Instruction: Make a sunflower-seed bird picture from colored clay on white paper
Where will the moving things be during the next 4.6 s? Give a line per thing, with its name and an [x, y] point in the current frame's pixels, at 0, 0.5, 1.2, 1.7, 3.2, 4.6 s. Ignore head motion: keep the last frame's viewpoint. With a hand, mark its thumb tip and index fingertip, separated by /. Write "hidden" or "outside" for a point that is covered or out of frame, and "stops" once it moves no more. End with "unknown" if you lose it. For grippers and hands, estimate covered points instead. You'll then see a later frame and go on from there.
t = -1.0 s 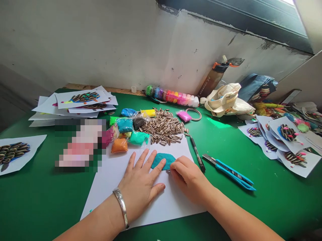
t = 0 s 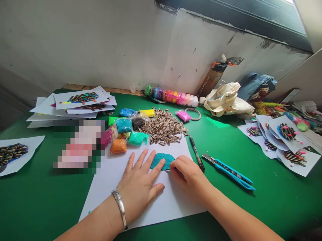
single sunflower seed: [168, 170] [169, 169] [167, 171] [165, 172] [166, 172] [159, 169]
right hand: [175, 168]/[173, 173] [174, 168]/[173, 173] [171, 169]/[168, 175] [172, 169]/[169, 175] [172, 166]/[170, 172] [165, 168]/[164, 173]

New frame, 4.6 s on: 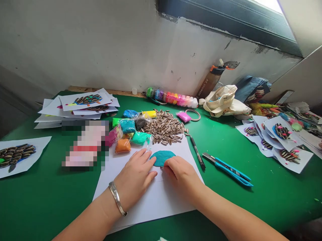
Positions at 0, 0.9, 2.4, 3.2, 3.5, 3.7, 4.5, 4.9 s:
single sunflower seed: [163, 167] [158, 168] [155, 167] [173, 155] [175, 152] [176, 152] [171, 155] [162, 162]
left hand: [153, 170]/[158, 160] [153, 172]/[158, 161] [152, 169]/[155, 161] [152, 174]/[158, 162] [153, 177]/[160, 160] [152, 178]/[159, 163] [152, 168]/[155, 157] [150, 169]/[153, 164]
right hand: [168, 166]/[167, 171] [165, 166]/[165, 174] [162, 164]/[162, 170] [176, 157]/[176, 161] [179, 152]/[179, 156] [179, 153]/[178, 157] [176, 155]/[174, 159] [168, 161]/[165, 167]

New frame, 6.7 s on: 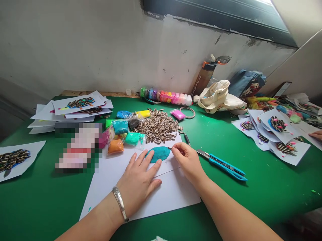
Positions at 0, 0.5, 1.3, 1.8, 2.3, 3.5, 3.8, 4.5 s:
flat teal clay oval: [158, 154] [159, 156] [158, 158] [158, 158] [157, 158] [156, 160] stops
left hand: [157, 178]/[161, 162] [155, 182]/[163, 166] [155, 184]/[162, 167] [156, 184]/[162, 167] [156, 184]/[162, 167] [146, 172]/[149, 170] [146, 172]/[150, 168] [140, 167]/[147, 166]
right hand: [173, 148]/[172, 151] [174, 144]/[171, 147] [179, 159]/[168, 155] [178, 157]/[168, 149] [169, 159]/[166, 153] [158, 181]/[152, 168] [156, 184]/[150, 170] [153, 186]/[146, 169]

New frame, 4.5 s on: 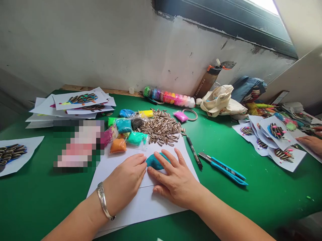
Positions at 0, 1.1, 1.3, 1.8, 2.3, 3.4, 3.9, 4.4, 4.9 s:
left hand: [144, 168]/[150, 167] [144, 168]/[150, 170] [145, 168]/[150, 170] [145, 169]/[150, 170] [146, 169]/[151, 168] [160, 181]/[161, 159] stops
right hand: [156, 188]/[149, 169] [165, 180]/[161, 163] [168, 177]/[164, 161] [166, 177]/[163, 164] [164, 177]/[160, 164] [172, 169]/[169, 155] [172, 175]/[167, 161] [172, 175]/[167, 163] [172, 178]/[168, 164]

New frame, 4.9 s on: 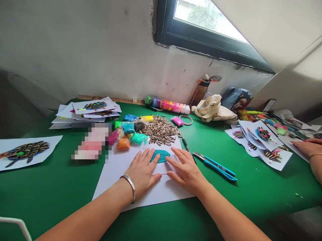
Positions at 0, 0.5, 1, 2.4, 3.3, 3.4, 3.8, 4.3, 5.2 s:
yellow clay packet: [147, 118] [147, 118] [147, 118] [147, 118] [147, 118] [147, 118] [145, 117] [146, 131] [148, 148]
left hand: [160, 174]/[159, 155] [160, 173]/[160, 156] [160, 174]/[160, 155] [148, 164]/[149, 158] [147, 161]/[150, 155] [147, 161]/[151, 158] [146, 160]/[150, 163] [141, 143]/[139, 136] [159, 145]/[151, 154]
right hand: [169, 171]/[166, 159] [168, 173]/[165, 162] [167, 176]/[163, 163] [152, 163]/[151, 151] [159, 126]/[153, 126] [156, 121]/[149, 119] [150, 120]/[145, 118] [146, 136]/[143, 130] [156, 149]/[159, 154]

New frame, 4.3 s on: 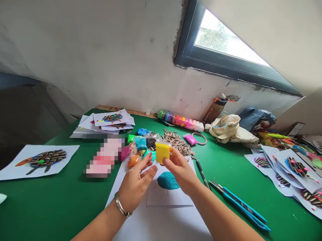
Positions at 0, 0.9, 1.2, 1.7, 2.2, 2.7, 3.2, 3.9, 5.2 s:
yellow clay packet: [163, 153] [163, 172] [165, 174] [163, 173] [162, 173] [163, 174] [163, 173] [163, 173] [174, 167]
left hand: [157, 166]/[153, 155] [177, 170]/[166, 178] [178, 170]/[170, 178] [170, 166]/[165, 176] [171, 173]/[164, 183] [169, 173]/[164, 182] [170, 173]/[168, 179] [170, 173]/[168, 181] [176, 177]/[177, 172]
right hand: [163, 159]/[159, 150] [172, 173]/[174, 179] [172, 171]/[176, 182] [172, 173]/[171, 170] [169, 175]/[171, 177] [169, 175]/[174, 182] [172, 175]/[172, 180] [172, 174]/[169, 179] [171, 180]/[173, 187]

